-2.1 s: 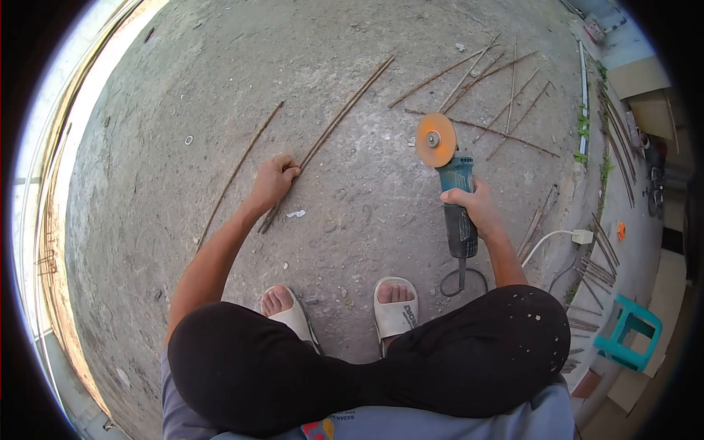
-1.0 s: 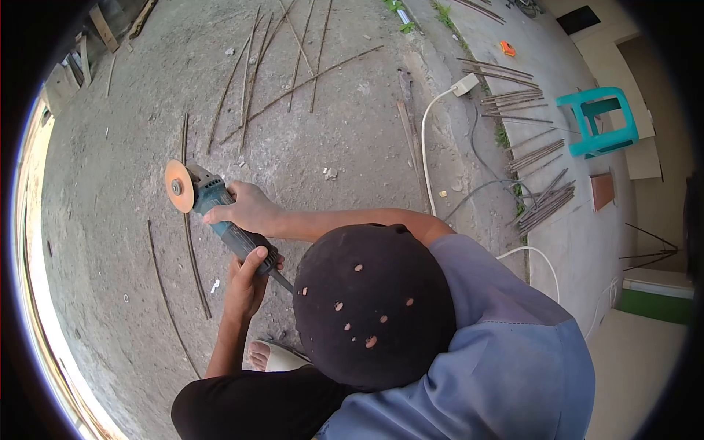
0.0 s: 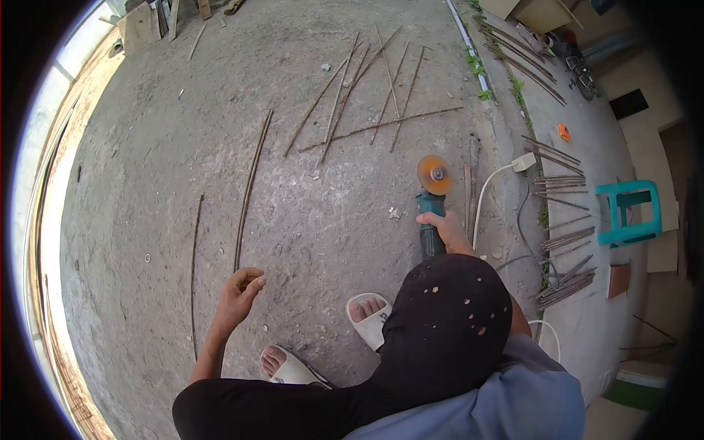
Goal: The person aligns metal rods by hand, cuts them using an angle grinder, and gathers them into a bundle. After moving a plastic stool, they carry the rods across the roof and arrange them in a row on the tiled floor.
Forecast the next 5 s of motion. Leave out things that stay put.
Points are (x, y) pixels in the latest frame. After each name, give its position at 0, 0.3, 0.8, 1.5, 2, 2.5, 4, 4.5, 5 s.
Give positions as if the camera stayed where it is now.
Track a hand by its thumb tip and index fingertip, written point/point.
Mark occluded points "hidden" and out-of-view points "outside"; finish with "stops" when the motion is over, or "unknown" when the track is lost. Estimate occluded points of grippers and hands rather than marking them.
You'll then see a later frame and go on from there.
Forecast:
teal angle grinder with orange disc: (431, 209) (437, 215) (436, 215) (433, 220) (433, 219) (435, 221) stops
single rusty metal rod: (194, 275) (194, 275) (194, 275) (194, 275) (189, 292) (195, 286) (203, 209) stops
left hand: (263, 279)/(263, 277) (236, 271)/(239, 271) (231, 266)/(234, 266) (205, 277)/(207, 277) (186, 298)/(182, 298) (192, 297)/(191, 297) (144, 260)/(143, 260) unknown
right hand: (421, 219)/(424, 218) (429, 225)/(433, 228) (428, 226)/(432, 231) (425, 229)/(440, 236) (423, 229)/(448, 227) (426, 228)/(447, 231) (308, 351)/(322, 322) (536, 396)/(547, 358) unknown

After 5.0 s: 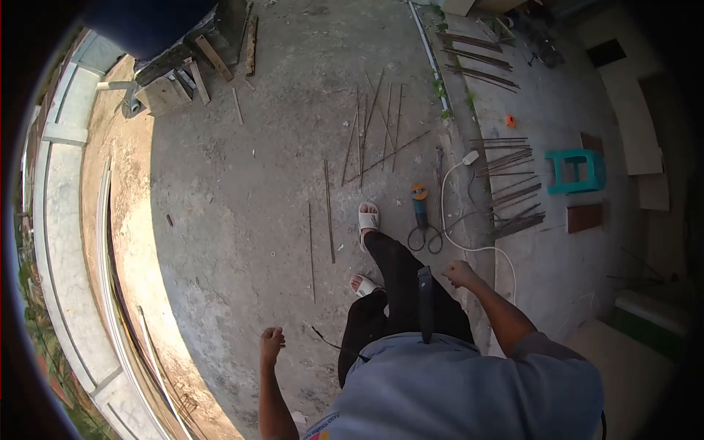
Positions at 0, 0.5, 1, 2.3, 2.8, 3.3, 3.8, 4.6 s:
small bunch of rusty metal rods: (387, 155) (387, 155) (387, 155) (387, 155) (387, 155) (387, 155) (388, 157) (376, 123)
left hand: (280, 329)/(282, 332) (245, 253)/(246, 259) (195, 179)/(196, 186) (293, 6)/(288, 8) outside/(388, 0) (392, 47)/(390, 48) (399, 66)/(397, 67) (400, 81)/(399, 81)
right hand: (443, 273)/(450, 277) (429, 202)/(433, 209) (380, 172)/(381, 183) (342, 89)/(335, 95) (348, 72)/(341, 74) (376, 112)/(372, 113) (390, 154)/(391, 158) (389, 120)/(386, 119)

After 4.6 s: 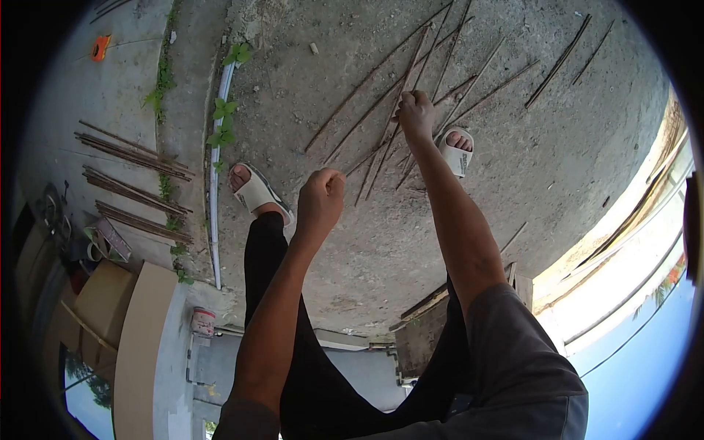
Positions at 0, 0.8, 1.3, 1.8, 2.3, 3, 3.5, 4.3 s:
small bunch of rusty metal rods: (405, 101) (382, 142) (401, 156) (386, 190) (394, 206) (262, 152) (132, 134) (129, 138)
left hand: (343, 178)/(340, 178) (354, 183)/(354, 179) (364, 217)/(363, 213) (361, 257)/(375, 262) (376, 250)/(387, 260) (319, 287)/(319, 279) (248, 278)/(248, 267) (328, 276)/(323, 270)
right hand: (405, 92)/(402, 97) (372, 136)/(369, 145) (401, 146)/(395, 158) (377, 167)/(378, 188) (390, 175)/(388, 182) (243, 186)/(257, 196) (126, 148)/(128, 143) (362, 163)/(363, 162)

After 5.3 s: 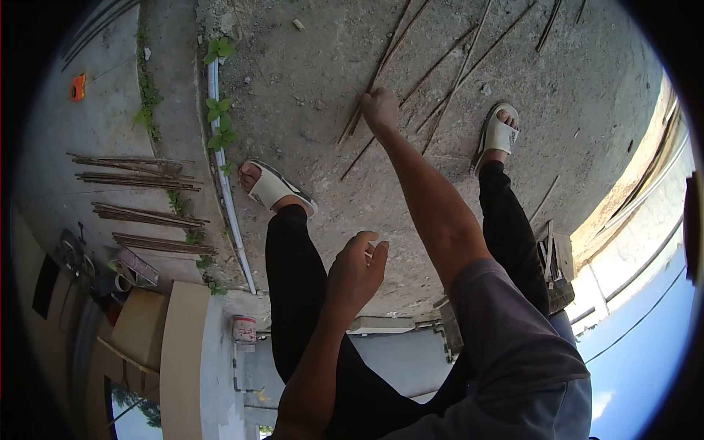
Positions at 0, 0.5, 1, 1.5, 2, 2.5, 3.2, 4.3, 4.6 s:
large bundle of rusty metal rods: (382, 68) (383, 92) (397, 138) (382, 168) (371, 176) (348, 171) (327, 185) (418, 161) (442, 147)
left hand: (385, 245)/(374, 240) (350, 200)/(333, 191) (369, 187)/(369, 206) (360, 204)/(366, 222) (366, 203)/(373, 213) (365, 189)/(379, 183) (358, 176)/(375, 171) (386, 165)/(392, 167) (405, 168)/(410, 170)
right hand: (366, 96)/(371, 99) (352, 159)/(358, 162) (447, 122)/(450, 125) (395, 124)/(396, 131) (394, 116)/(398, 119) (411, 186)/(403, 202) (370, 184)/(360, 188) (448, 105)/(449, 114) (441, 95)/(442, 98)

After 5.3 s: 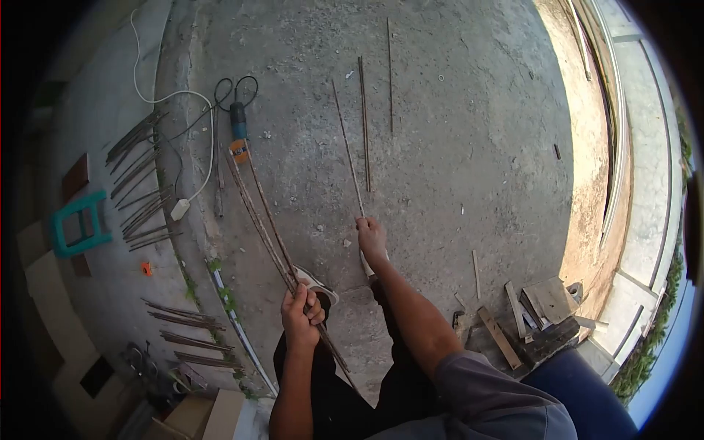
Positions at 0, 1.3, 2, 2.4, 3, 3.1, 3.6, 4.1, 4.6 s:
large bundle of rusty metal rods: (286, 273) (338, 206) (340, 212) (343, 205) (343, 204) (343, 202) (343, 195) stops
pair of rusty metal rods: (364, 123) (366, 139) (381, 138) (340, 197) hidden hidden hidden hidden hidden
left hand: (300, 285)/(307, 282) (344, 210)/(350, 210) (344, 210)/(350, 210) (348, 207)/(357, 215) (354, 206)/(355, 211) (354, 206)/(355, 211) (356, 199)/(356, 204) (357, 193)/(357, 200) (355, 191)/(357, 197)
right hand: (359, 218)/(360, 228) (366, 157)/(372, 159) (385, 156)/(386, 163) (356, 216)/(361, 221) (362, 147)/(366, 154) (363, 141)/(368, 146) (385, 99)/(387, 104) (390, 98)/(395, 99) (396, 94)/(396, 99)

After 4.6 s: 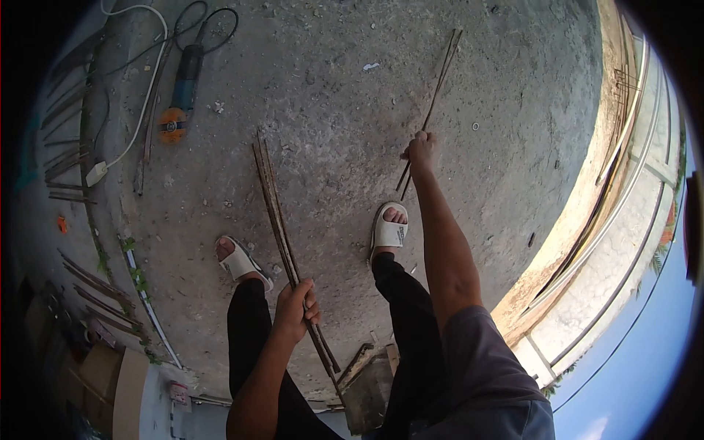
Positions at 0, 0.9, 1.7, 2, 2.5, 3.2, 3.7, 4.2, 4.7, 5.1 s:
large bundle of rusty metal rods: (292, 269) (279, 400) (129, 434) (114, 426) (94, 424) (87, 413) (68, 383) (63, 297) (81, 268) (67, 270)
single rusty metal rod: (431, 108) outside hidden hidden hidden hidden hidden hidden hidden hidden
left hand: (309, 281)/(308, 288) (316, 348)/(327, 345) (139, 408)/(143, 409) (113, 407)/(119, 409) (93, 403)/(98, 404) (86, 395)/(92, 399) (78, 373)/(78, 364) (122, 360)/(128, 350) (124, 352)/(131, 342) (123, 375)/(128, 367)
right hand: (420, 134)/(415, 138) (333, 391)/(342, 386) (152, 431)/(155, 422) (129, 426)/(131, 418) (117, 439)/(118, 434) (113, 426)/(112, 425) (91, 394)/(90, 395) (80, 299)/(82, 301) (95, 273)/(97, 262) (93, 289)/(95, 276)

